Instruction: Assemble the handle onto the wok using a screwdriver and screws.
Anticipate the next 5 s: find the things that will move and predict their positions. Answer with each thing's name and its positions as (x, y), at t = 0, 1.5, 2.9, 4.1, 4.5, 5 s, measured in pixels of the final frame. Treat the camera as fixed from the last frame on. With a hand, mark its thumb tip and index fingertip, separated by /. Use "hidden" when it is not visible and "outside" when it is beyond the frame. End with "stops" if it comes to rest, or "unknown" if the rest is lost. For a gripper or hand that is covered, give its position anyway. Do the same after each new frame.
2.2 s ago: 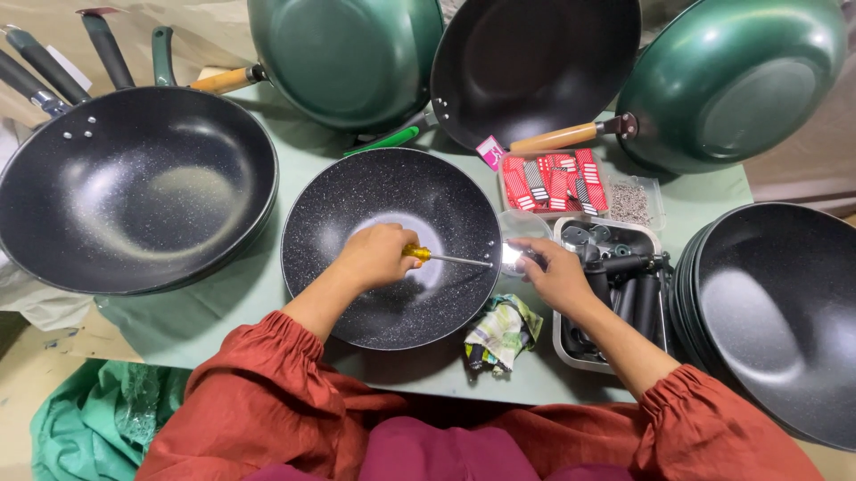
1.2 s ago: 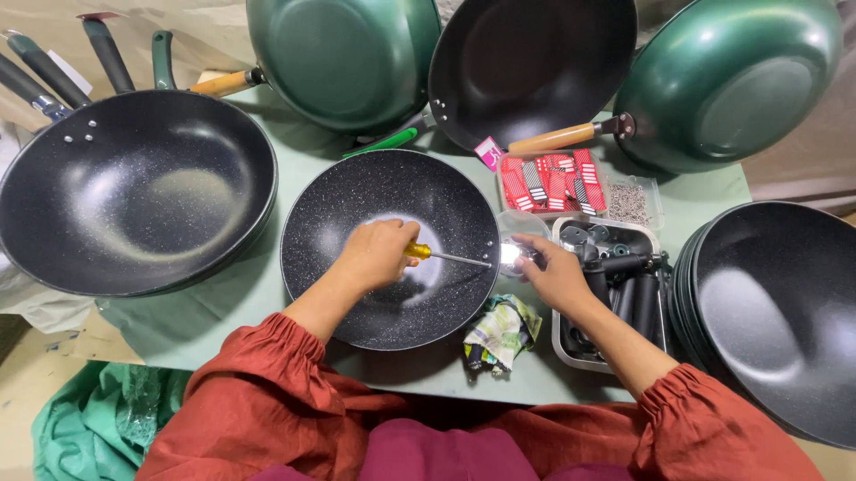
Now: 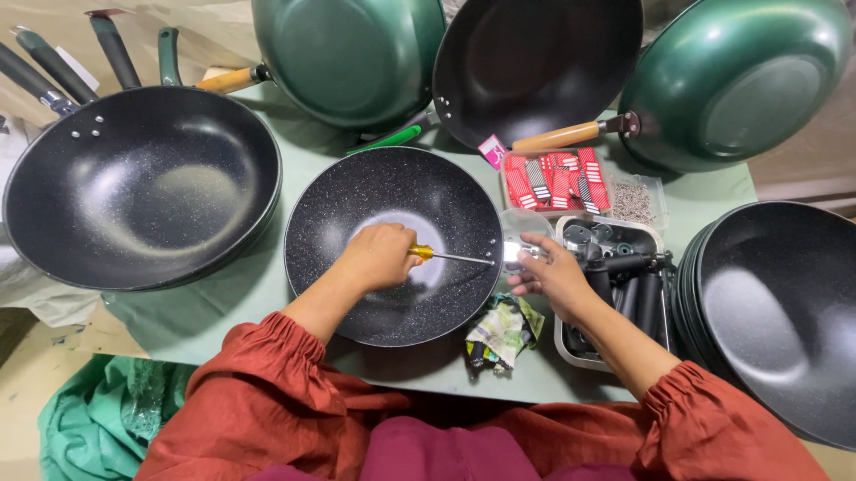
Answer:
right hand: (520, 254)/(523, 238) (498, 269)/(519, 232) (501, 266)/(515, 239) stops

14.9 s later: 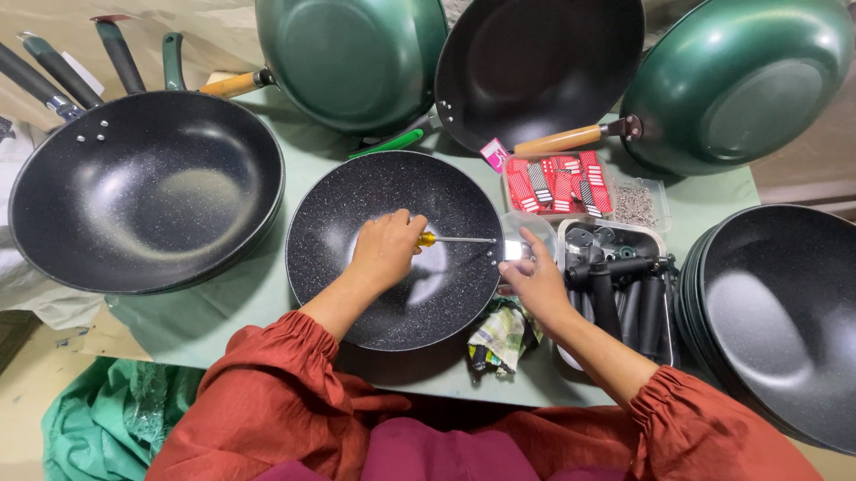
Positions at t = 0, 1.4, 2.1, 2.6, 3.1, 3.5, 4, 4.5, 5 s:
left hand: (418, 251)/(414, 233) (413, 266)/(411, 245) stops

